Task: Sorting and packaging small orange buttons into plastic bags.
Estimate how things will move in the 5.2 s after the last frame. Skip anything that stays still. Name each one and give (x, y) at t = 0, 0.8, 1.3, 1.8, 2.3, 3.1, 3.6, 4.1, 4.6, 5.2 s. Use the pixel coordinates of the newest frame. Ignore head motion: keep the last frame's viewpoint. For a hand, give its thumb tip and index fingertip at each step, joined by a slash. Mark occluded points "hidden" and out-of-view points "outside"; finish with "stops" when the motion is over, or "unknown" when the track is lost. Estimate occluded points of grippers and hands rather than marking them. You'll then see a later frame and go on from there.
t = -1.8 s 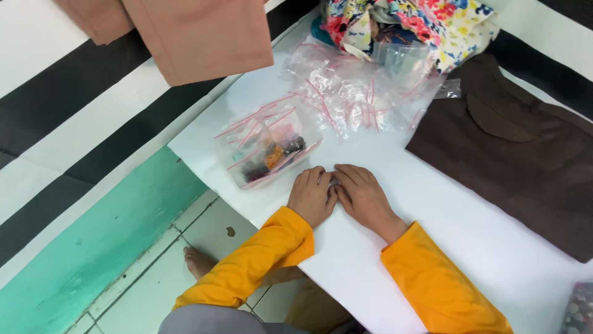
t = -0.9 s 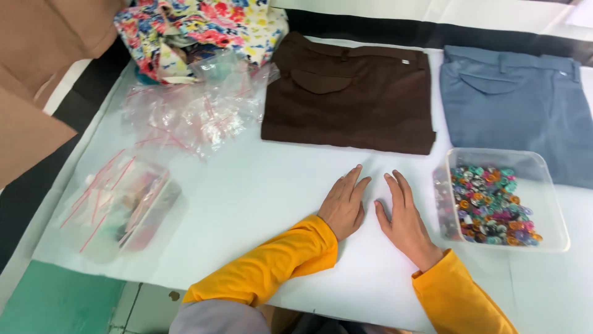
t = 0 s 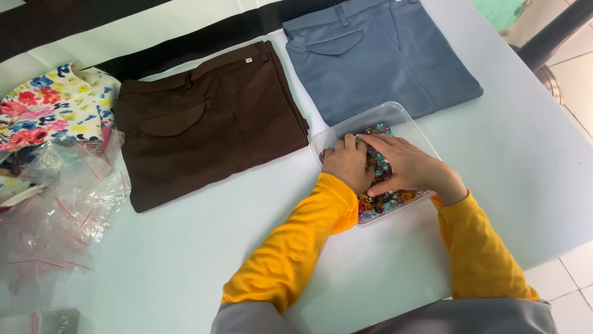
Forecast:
left hand: (371, 171)/(359, 141) (365, 153)/(374, 144) (367, 154)/(379, 130) (384, 207)/(367, 136) (364, 186)/(361, 158) (373, 171)/(379, 135) (363, 170)/(373, 148) (368, 142)/(375, 131) (375, 143)/(375, 146) (372, 169)/(372, 148)
right hand: (365, 200)/(359, 136) (391, 151)/(379, 134) (389, 140)/(379, 127) (359, 182)/(367, 136) (387, 173)/(376, 153) (389, 164)/(372, 145) (382, 170)/(373, 155) (388, 149)/(380, 134) (385, 151)/(379, 145) (375, 179)/(370, 149)

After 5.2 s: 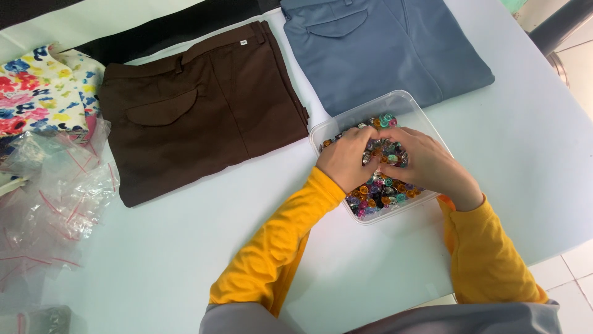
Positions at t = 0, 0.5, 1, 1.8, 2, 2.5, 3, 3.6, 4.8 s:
small orange button: hidden hidden hidden hidden hidden hidden (367, 144) hidden (227, 216)
small orange button: hidden hidden hidden hidden hidden hidden (381, 138) hidden (262, 198)
left hand: (376, 159)/(376, 137) (371, 165)/(371, 155) (369, 157)/(374, 140) (368, 153)/(375, 143) (368, 157)/(381, 133) (367, 156)/(378, 143) (374, 143)/(374, 139) (283, 207)/(286, 208) (242, 217)/(229, 210)
right hand: (380, 171)/(375, 138) (389, 156)/(378, 145) (395, 142)/(382, 135) (387, 144)/(385, 143) (391, 131)/(391, 140) (389, 146)/(385, 137) (380, 144)/(380, 136) (312, 245)/(319, 247) (254, 208)/(247, 203)

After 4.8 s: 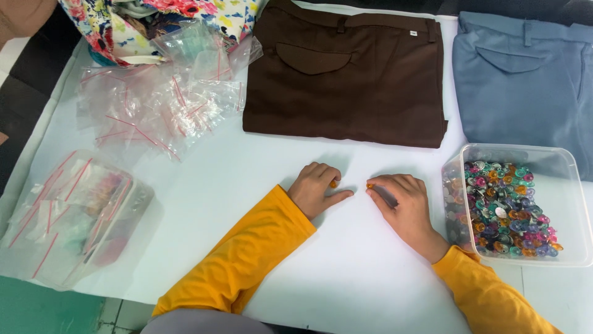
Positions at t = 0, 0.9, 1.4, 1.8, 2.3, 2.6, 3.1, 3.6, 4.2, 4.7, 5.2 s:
small orange button: hidden hidden hidden hidden hidden hidden hidden hidden hidden (546, 186) (532, 196)
left hand: (347, 192)/(338, 180) (335, 193)/(333, 186) (334, 198)/(338, 181) (462, 224)/(464, 200) (471, 190)/(478, 170) (477, 178)/(480, 173) (496, 178)/(495, 168) (508, 182)/(494, 174) (478, 197)/(495, 183) (481, 187)/(487, 175) (500, 204)/(505, 197)
right hand: (371, 190)/(369, 183) (373, 191)/(368, 184) (371, 196)/(366, 186) (488, 214)/(485, 186) (492, 209)/(497, 175) (502, 204)/(499, 186) (533, 197)/(525, 186) (527, 210)/(535, 203) (543, 201)/(535, 177) (547, 198)/(551, 178) (517, 215)/(528, 196)

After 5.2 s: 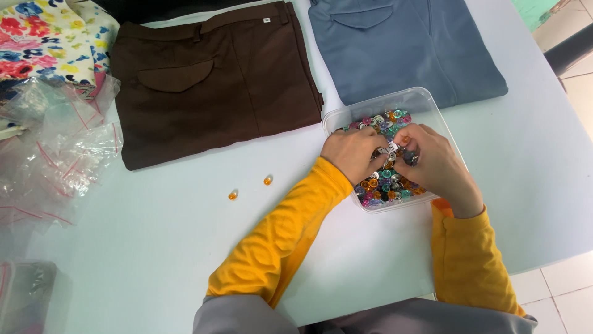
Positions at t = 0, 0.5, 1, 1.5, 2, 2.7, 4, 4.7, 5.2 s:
small orange button: hidden hidden (286, 187) hidden hidden hidden (183, 206) stops
small orange button: (404, 141) (396, 137) (304, 178) (208, 196) (204, 200) (210, 198) stops
left hand: (383, 157)/(385, 149) (395, 145)/(400, 129) (288, 197)/(286, 198) (179, 212)/(179, 203) (186, 210)/(189, 200) (184, 210)/(185, 203) (280, 240)/(281, 236) (366, 171)/(372, 154) (366, 147)/(368, 133)
right hand: (396, 163)/(398, 143) (393, 141)/(399, 132) (301, 194)/(299, 182) (198, 207)/(194, 199) (195, 206)/(192, 202) (220, 196)/(224, 190) (304, 203)/(293, 188) (374, 177)/(374, 141) (401, 153)/(393, 135)

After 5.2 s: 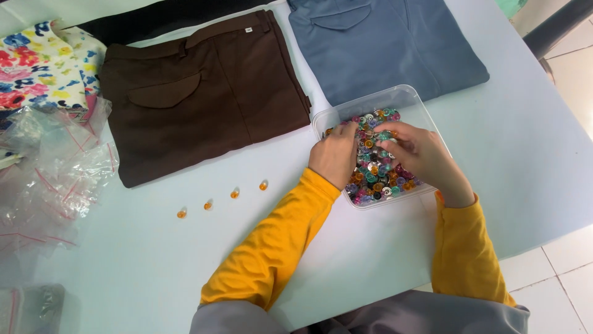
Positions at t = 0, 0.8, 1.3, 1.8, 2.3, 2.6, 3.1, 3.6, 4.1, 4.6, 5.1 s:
small orange button: hidden hidden hidden hidden (369, 139) (332, 163) (269, 205) (242, 219) (243, 216) stops
small orange button: hidden (404, 124) (412, 120) (406, 125) (396, 129) (364, 148) (314, 177) (269, 203) stops
left hand: (353, 142)/(355, 129) (357, 149)/(368, 129) (361, 155)/(374, 142) (369, 149)/(365, 148) (370, 145)/(371, 140) (359, 148)/(353, 151) (272, 207)/(265, 199) (242, 223)/(242, 215) (246, 230)/(247, 223) (376, 189)/(377, 163) (357, 173)/(359, 161)
right hand: (386, 145)/(378, 128) (401, 132)/(385, 118) (406, 122)/(390, 113) (402, 127)/(385, 118) (400, 130)/(387, 126) (400, 137)/(390, 126) (299, 241)/(296, 241) (258, 212)/(255, 208) (262, 229)/(255, 224) (393, 136)/(388, 122) (374, 180)/(370, 153)

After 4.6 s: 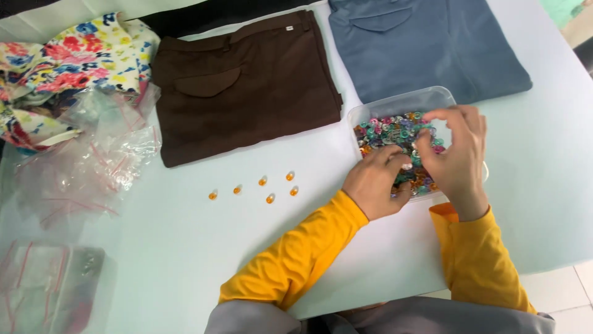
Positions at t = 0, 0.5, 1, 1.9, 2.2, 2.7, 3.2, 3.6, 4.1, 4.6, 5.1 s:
small orange button: hidden hidden hidden hidden hidden hidden (341, 167) (219, 208) (212, 218) stops
small orange button: hidden hidden hidden hidden (424, 146) (415, 150) (402, 152) (256, 212) (235, 210) stops
left hand: (405, 186)/(408, 160) (385, 172)/(388, 160) (384, 161)/(401, 141) (392, 144)/(397, 142) (384, 155)/(396, 145) (389, 154)/(393, 151) (346, 173)/(351, 157) (219, 213)/(220, 206) (215, 223)/(216, 215) (221, 224)/(217, 212) (302, 235)/(306, 229)
right hand: (427, 133)/(423, 118) (403, 177)/(401, 150) (414, 157)/(408, 142) (413, 144)/(411, 147) (424, 151)/(411, 142) (418, 153)/(408, 146) (400, 154)/(396, 144) (258, 213)/(251, 212) (234, 214)/(231, 209) (241, 216)/(232, 203) (319, 207)/(323, 198)

